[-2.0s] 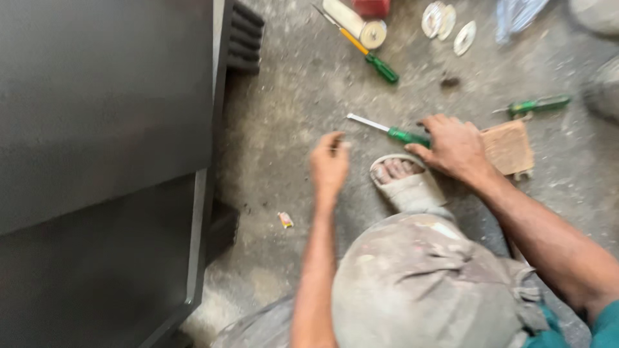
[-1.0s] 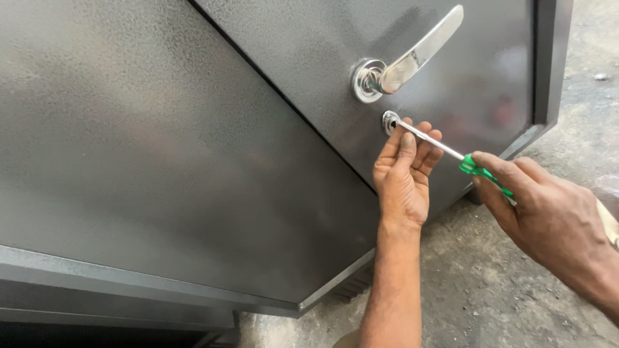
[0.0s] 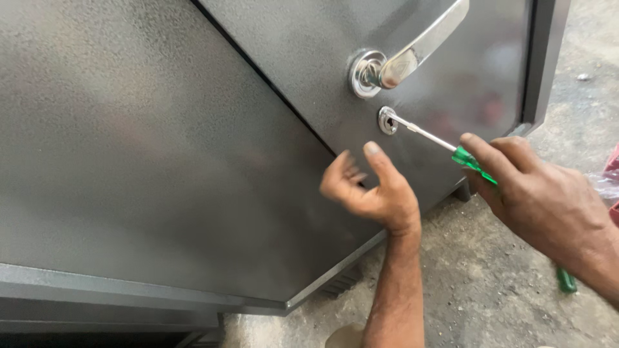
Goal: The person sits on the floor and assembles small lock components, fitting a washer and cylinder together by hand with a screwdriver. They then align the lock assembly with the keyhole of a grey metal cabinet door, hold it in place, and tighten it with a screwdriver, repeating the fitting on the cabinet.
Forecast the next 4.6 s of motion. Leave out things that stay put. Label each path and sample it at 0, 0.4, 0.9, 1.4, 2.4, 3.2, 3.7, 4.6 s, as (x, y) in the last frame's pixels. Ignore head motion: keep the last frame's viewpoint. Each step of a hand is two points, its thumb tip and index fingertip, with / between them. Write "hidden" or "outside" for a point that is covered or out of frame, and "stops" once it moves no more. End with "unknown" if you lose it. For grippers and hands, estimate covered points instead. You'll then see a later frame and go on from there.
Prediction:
green-handled screwdriver with silver shaft: (456, 151) (459, 150) (461, 144) (461, 143) (446, 145) (451, 169) (446, 162) (452, 150)
grey metal cabinet door with chrome handle: (404, 75) (407, 77) (406, 84) (405, 83) (402, 85) (390, 85) (392, 84) (407, 79)
left hand: (373, 139)/(346, 142) (398, 126)/(327, 133) (388, 123)/(340, 129) (388, 123)/(340, 127) (386, 127)/(337, 131) (381, 140)/(320, 136) (383, 138)/(325, 135) (396, 131)/(347, 130)
right hand: (478, 185)/(472, 145) (480, 175)/(456, 153) (491, 171)/(468, 141) (481, 149)/(476, 126) (483, 168)/(454, 142) (459, 189)/(457, 163) (458, 185)/(455, 162) (483, 172)/(467, 148)

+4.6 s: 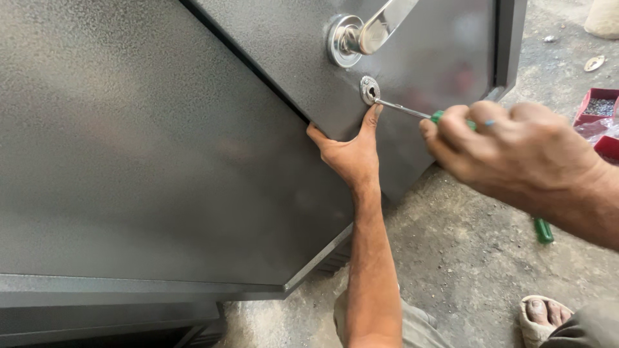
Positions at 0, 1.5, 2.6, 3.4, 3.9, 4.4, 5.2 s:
green-handled screwdriver with silver shaft: (432, 118) (434, 113) (444, 110) (453, 118) (458, 113) (485, 98) (356, 169)
grey metal cabinet door with chrome handle: (383, 50) (377, 52) (389, 45) (392, 48) (396, 48) (389, 48) (372, 4)
left hand: (377, 105)/(328, 108) (369, 95)/(320, 114) (381, 89)/(333, 109) (387, 94)/(339, 110) (387, 94)/(340, 110) (369, 105)/(330, 116) (318, 155)/(343, 143)
right hand: (463, 137)/(446, 115) (443, 133)/(441, 111) (471, 129)/(445, 112) (446, 136)/(441, 117) (467, 127)/(442, 104) (477, 116)/(497, 94) (402, 90)/(405, 60)

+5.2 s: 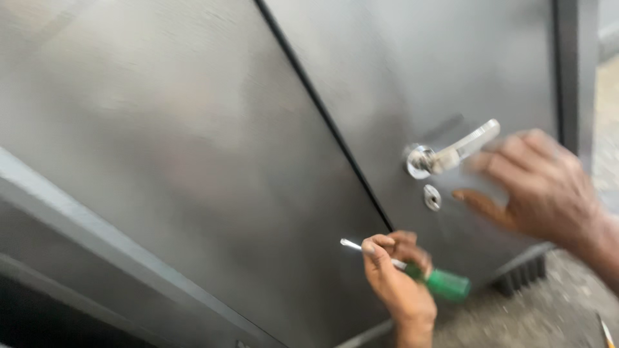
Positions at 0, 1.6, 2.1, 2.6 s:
green-handled screwdriver with silver shaft: (406, 269) (360, 256) (371, 236) (334, 257)
grey metal cabinet door with chrome handle: (445, 135) hidden hidden (418, 216)
left hand: (372, 244)/(398, 240) (393, 234)/(376, 256) (382, 219)/(372, 244) (363, 237)/(348, 247)

